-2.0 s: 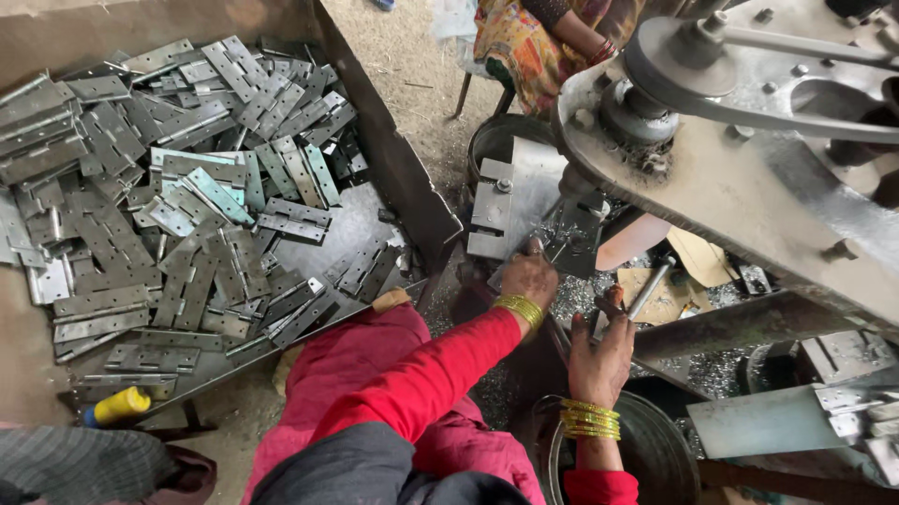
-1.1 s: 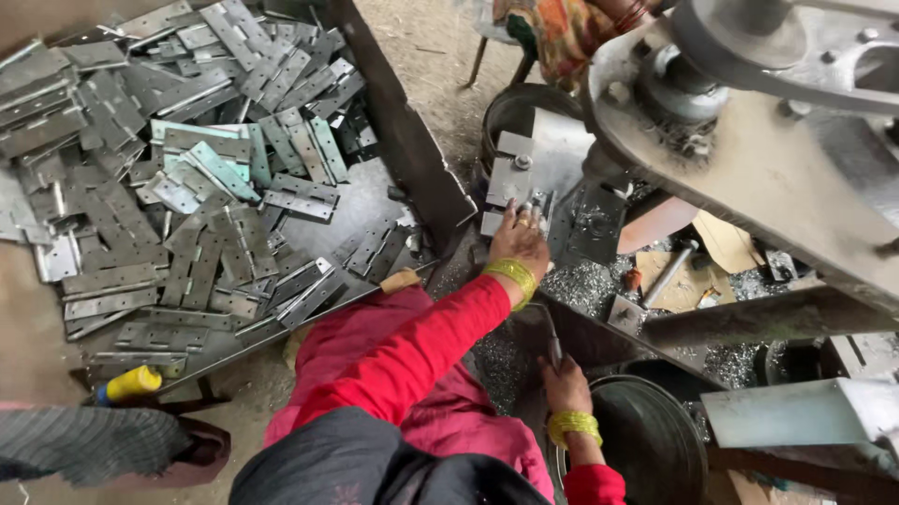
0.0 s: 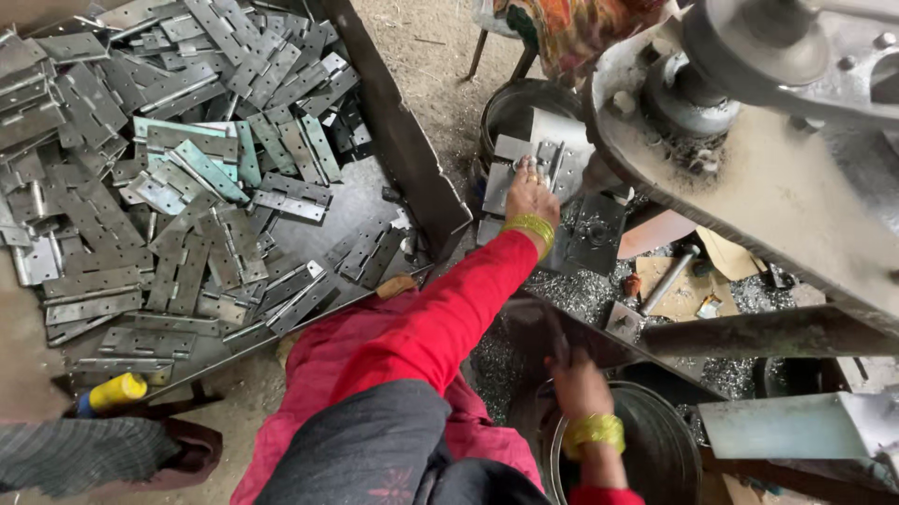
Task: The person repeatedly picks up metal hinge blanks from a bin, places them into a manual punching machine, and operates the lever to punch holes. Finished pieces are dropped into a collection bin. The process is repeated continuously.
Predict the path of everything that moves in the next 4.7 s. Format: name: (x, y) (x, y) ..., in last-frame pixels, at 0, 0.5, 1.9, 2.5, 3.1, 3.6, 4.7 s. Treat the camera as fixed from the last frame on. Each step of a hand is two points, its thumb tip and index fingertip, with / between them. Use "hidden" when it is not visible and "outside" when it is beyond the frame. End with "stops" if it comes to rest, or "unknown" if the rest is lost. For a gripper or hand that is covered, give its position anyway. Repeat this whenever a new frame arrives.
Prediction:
metal machine lever: (559, 345) (560, 338) (569, 328) (561, 332) (556, 346) (548, 353) (555, 345)
steel hinge: (369, 254) (369, 254) (487, 250) (541, 231) (544, 224) (543, 200) (558, 170)
left hand: (546, 202)/(542, 197) (542, 202)/(536, 187) (468, 259)/(479, 243) (535, 264)/(531, 258) (534, 273)/(530, 274) (523, 210)/(526, 213) (542, 196)/(535, 181)
right hand: (549, 360)/(567, 362) (548, 357)/(570, 362) (587, 319)/(610, 309) (554, 345)/(582, 342) (543, 354)/(561, 360) stops

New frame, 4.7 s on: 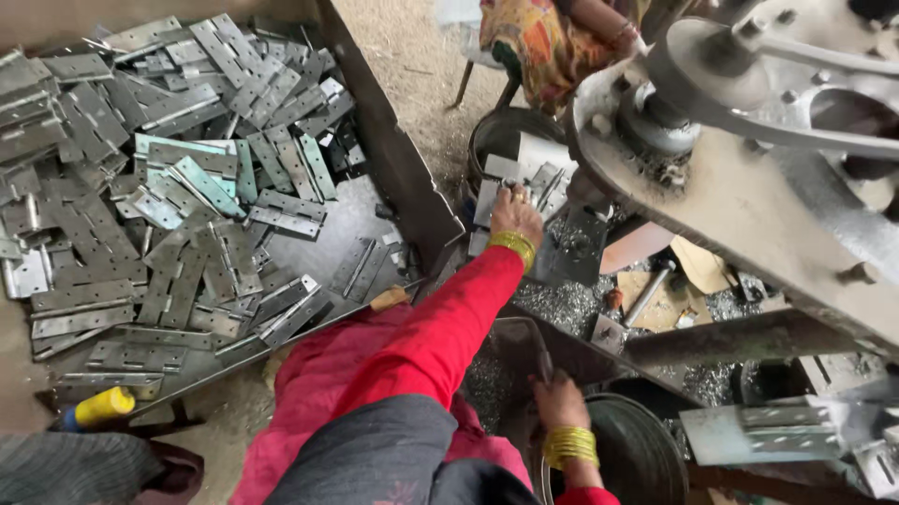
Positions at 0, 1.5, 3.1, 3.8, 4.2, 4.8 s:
metal machine lever: (542, 358) (536, 363) (537, 367) (565, 344) (555, 352) (552, 342)
steel hinge: (542, 189) (523, 234) (543, 181) stops
steel hinge: (360, 268) (360, 268) (360, 268) (372, 259) (372, 267) (531, 256)
left hand: (528, 214)/(521, 200) (513, 236)/(525, 232) (534, 219)/(528, 218) (369, 270)/(342, 250) (368, 270)/(357, 259) (517, 278)/(513, 277)
right hand: (531, 372)/(551, 376) (529, 380)/(546, 383) (525, 381)/(544, 384) (592, 323)/(627, 319) (571, 345)/(591, 341) (545, 347)/(584, 338)

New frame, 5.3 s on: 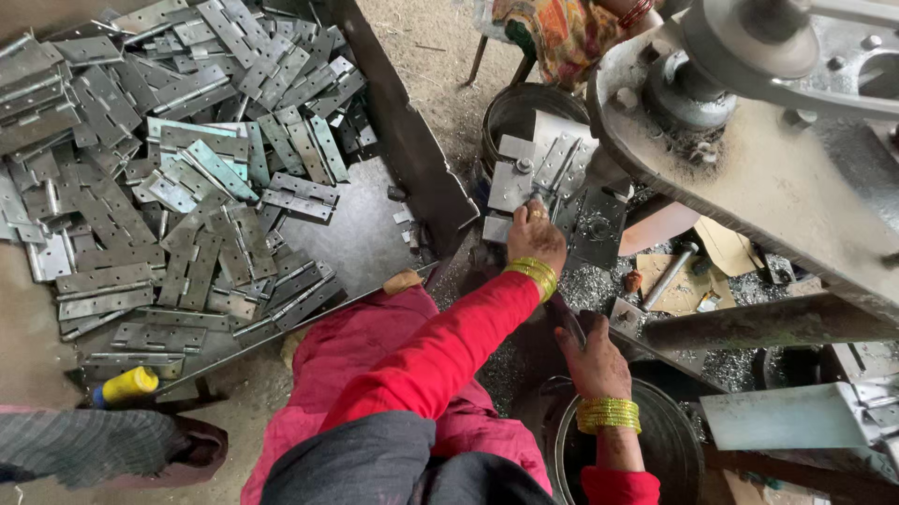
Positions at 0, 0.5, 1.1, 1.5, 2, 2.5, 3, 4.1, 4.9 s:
metal machine lever: (570, 323) (564, 320) (557, 343) (557, 343) (560, 337) (564, 326) (553, 339) (585, 338) (555, 346)
steel hinge: (548, 208) (543, 214) (545, 211) (543, 194) (542, 194) (546, 181) (566, 165) (559, 216) (547, 219)
left hand: (549, 229)/(542, 220) (541, 255)/(536, 237) (521, 220)/(547, 215) (505, 195)/(519, 191) (514, 190)/(535, 190) (517, 178)/(536, 179) (525, 178)/(528, 163) (562, 249)/(560, 248) (543, 251)/(535, 247)
right hand: (561, 330)/(596, 319) (561, 342)/(577, 352) (554, 348)/(563, 359) (555, 347)/(567, 359) (550, 352)/(566, 359) (551, 352)/(572, 356) (550, 355)/(570, 359) (603, 316)/(636, 308) (547, 359)/(565, 359)

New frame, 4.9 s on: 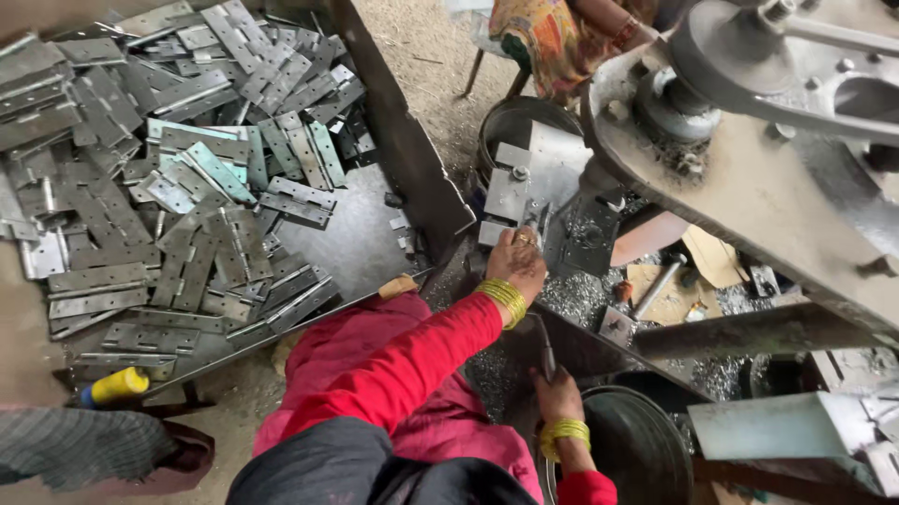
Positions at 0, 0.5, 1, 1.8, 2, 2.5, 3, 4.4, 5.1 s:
metal machine lever: (546, 353) (552, 342) (558, 336) (575, 335) (573, 317) (564, 320) (563, 329) (548, 345) (542, 356)
steel hinge: (541, 227) (539, 205) (554, 185) (550, 167) stops
steel hinge: (298, 202) (298, 202) (298, 202) (298, 202) (303, 202) (389, 248) (537, 236) (529, 218) (540, 211)
left hand: (536, 258)/(528, 254) (533, 210)/(558, 196) (543, 217)/(536, 221) (337, 231)/(338, 222) (306, 194)/(307, 187) (377, 251)/(380, 247) (538, 274)/(533, 259) (531, 263)/(532, 240) (527, 212)/(539, 199)
right hand: (539, 365)/(556, 366) (543, 358)/(561, 363) (547, 357)/(569, 360) (609, 323)/(641, 327) (625, 295)/(655, 294) (570, 321)/(593, 315) (549, 334)/(581, 323) (541, 358)/(556, 366) (542, 361)/(558, 364)

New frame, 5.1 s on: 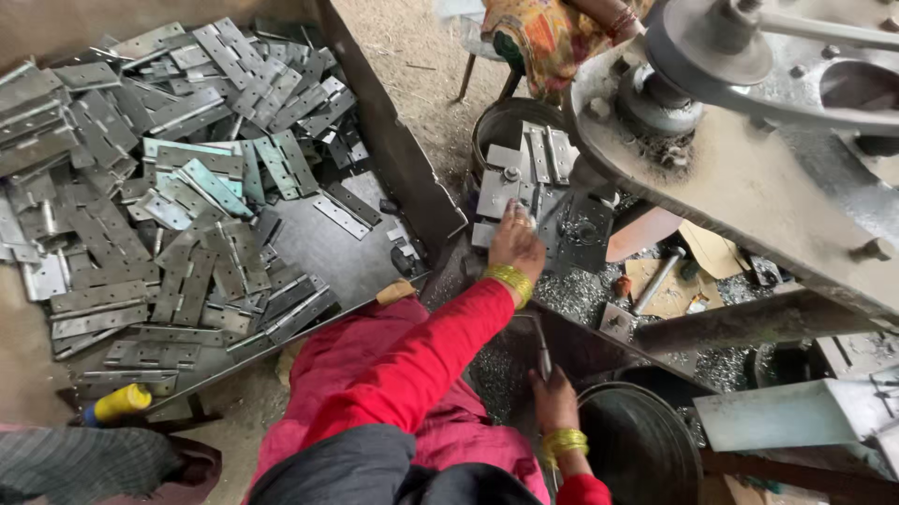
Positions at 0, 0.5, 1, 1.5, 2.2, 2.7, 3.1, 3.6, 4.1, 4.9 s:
metal machine lever: (544, 356) (548, 351) (550, 352) (551, 345) (564, 328) (562, 333) (556, 336) (559, 338) (561, 319) (548, 351)
steel hinge: (534, 210) (534, 190) (543, 176) (547, 177) (544, 184) (547, 187) (541, 228) (560, 234) (537, 236) (531, 208)
left hand: (521, 212)/(532, 199) (523, 199)/(527, 200) (545, 199)/(540, 183) (534, 199)/(534, 180) (533, 217)/(535, 195) (544, 162)/(556, 156) (530, 226)/(531, 199) (549, 264)/(554, 253) (528, 261)/(524, 254) (533, 233)/(532, 233)
right hand: (544, 361)/(560, 363) (540, 367)/(555, 371) (539, 365)/(552, 372) (541, 366)/(559, 371) (567, 319)/(591, 315) (567, 335)/(602, 325) (566, 347)/(597, 341) (562, 339)/(585, 337) (556, 322)/(588, 315) (543, 365)/(563, 368)

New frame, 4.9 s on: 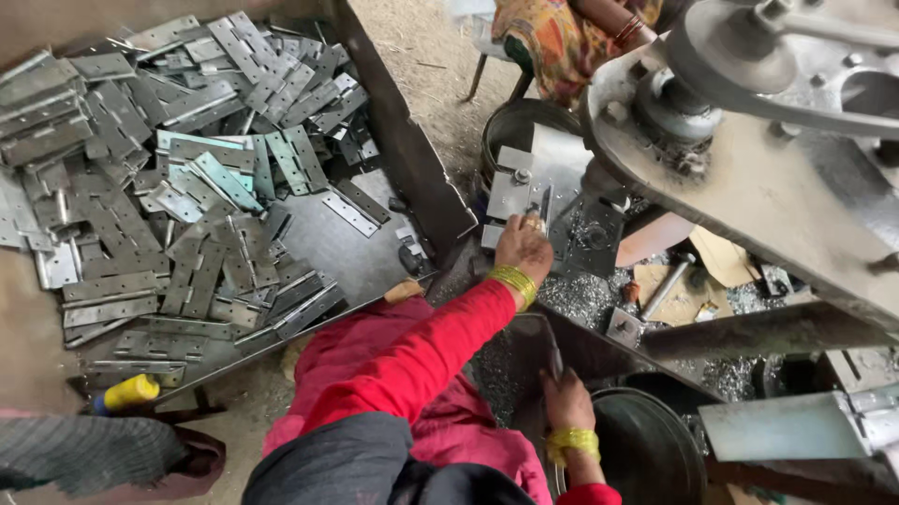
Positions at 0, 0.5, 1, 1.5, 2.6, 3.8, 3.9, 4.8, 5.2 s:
metal machine lever: (553, 353) (562, 348) (550, 358) (555, 351) (576, 305) (569, 304) (568, 333) (560, 343) (563, 337)
steel hinge: (541, 210) (543, 198) (544, 193) (550, 173) stops
steel hinge: (357, 208) (357, 208) (357, 208) (357, 208) (370, 203) (536, 226) (546, 242) (542, 207) (545, 194)
left hand: (542, 235)/(541, 235) (514, 188)/(523, 189) (532, 220)/(524, 218) (548, 209)/(545, 210) (368, 208)/(375, 186) (538, 238)/(538, 215) (543, 263)/(538, 231) (517, 205)/(530, 211) (539, 220)/(535, 207)
right hand: (548, 368)/(568, 371) (550, 367)/(565, 372) (543, 371)/(557, 379) (546, 370)/(563, 378) (596, 300)/(611, 302) (578, 316)/(597, 311) (564, 346)/(580, 325) (553, 367)/(572, 371) (556, 362)/(573, 362)

